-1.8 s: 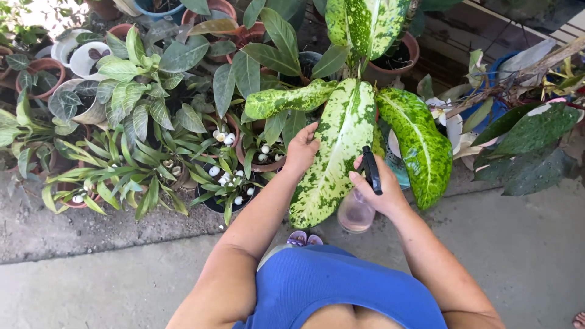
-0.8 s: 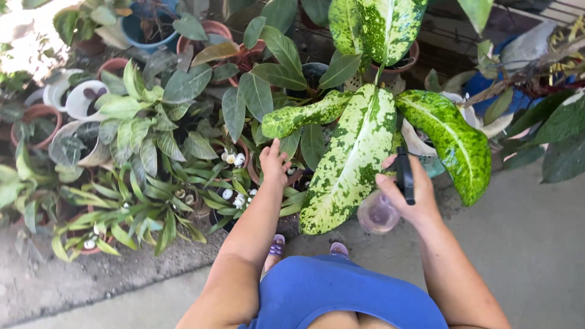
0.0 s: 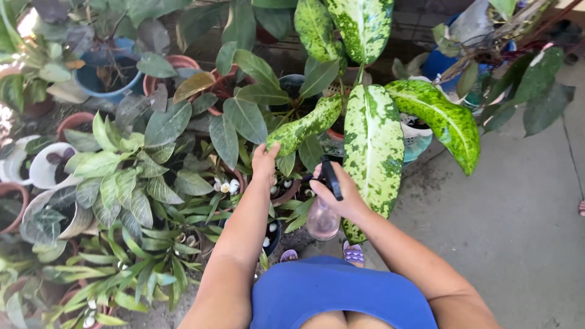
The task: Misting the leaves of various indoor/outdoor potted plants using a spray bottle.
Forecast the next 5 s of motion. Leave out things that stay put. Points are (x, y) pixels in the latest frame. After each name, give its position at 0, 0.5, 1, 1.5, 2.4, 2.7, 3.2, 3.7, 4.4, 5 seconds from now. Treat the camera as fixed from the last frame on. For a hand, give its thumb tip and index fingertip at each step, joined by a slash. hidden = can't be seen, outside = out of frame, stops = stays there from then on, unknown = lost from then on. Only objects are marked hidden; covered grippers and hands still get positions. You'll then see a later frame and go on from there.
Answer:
pink spray bottle with black trigger: (324, 208) (321, 207) (329, 206) (325, 216) (327, 206) (329, 198) (328, 207) (324, 215) (322, 230) (321, 227)
narrow curled speckled green leaf: (305, 126) (316, 140) (318, 144) (318, 145) (322, 141) (321, 141) (315, 139) stops
left hand: (277, 144)/(265, 145) (290, 167)/(286, 167) (290, 176)/(286, 173) (300, 180)/(295, 163) (300, 180)/(303, 160) (297, 181)/(300, 160) (291, 177)/(285, 155) (289, 181)/(285, 153) (283, 182)/(284, 155) (288, 163)/(283, 152)
right hand: (311, 183)/(317, 171) (316, 173)/(323, 168) (324, 168)/(333, 164) (313, 186)/(324, 175) (316, 165)/(326, 166) (322, 161)/(332, 157) (319, 175)/(328, 169) (313, 187)/(321, 179) (301, 213)/(302, 196) (305, 212)/(306, 194)

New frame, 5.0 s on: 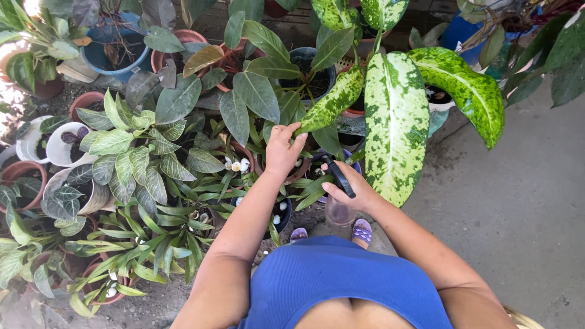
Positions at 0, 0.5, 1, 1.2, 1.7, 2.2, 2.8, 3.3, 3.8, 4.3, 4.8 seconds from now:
pink spray bottle with black trigger: (339, 198) (347, 196) (348, 190) (347, 185) (350, 182) (349, 179) (339, 145) (324, 133) (327, 122) (316, 116) (298, 106)
narrow curled speckled green leaf: (333, 102) (330, 92) (328, 87) (328, 87) (326, 87) (329, 96) (333, 88) stops
left hand: (304, 135)/(299, 124) (296, 114)/(299, 116) (291, 104)/(294, 101) (291, 106)/(293, 103) (289, 106)/(292, 103) (297, 133)/(294, 115) (308, 133)/(302, 116) (344, 115)/(342, 90) (347, 84)/(341, 77) (335, 83)/(331, 74) (312, 72)/(311, 61)
right hand: (323, 184)/(324, 166) (335, 172)/(340, 159) (339, 157)/(344, 149) (340, 157)/(347, 143) (348, 147)/(355, 139) (347, 140)/(352, 137) (334, 100)/(343, 98) (308, 97)/(323, 85) (329, 99)/(339, 80) (346, 100)/(353, 87) (336, 113)/(342, 102)

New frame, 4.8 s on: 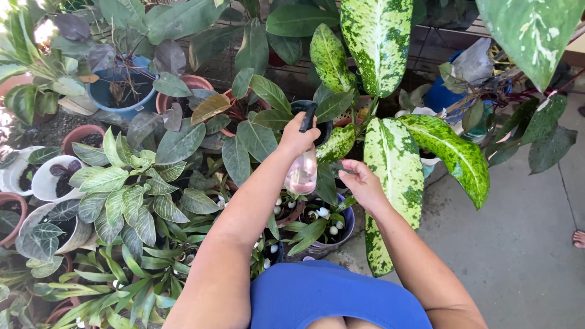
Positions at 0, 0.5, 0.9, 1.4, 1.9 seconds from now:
pink spray bottle with black trigger: (303, 163) (289, 166) (289, 175) (293, 187) (296, 189)
left hand: (319, 133)/(317, 123) (306, 139)/(305, 126) (305, 148)/(306, 133) (314, 166)/(315, 147) (317, 171)/(317, 152)
right hand: (340, 173)/(345, 162) (330, 177)/(334, 167) (326, 180)/(328, 171) (328, 176)/(331, 167) (325, 154)/(327, 142)

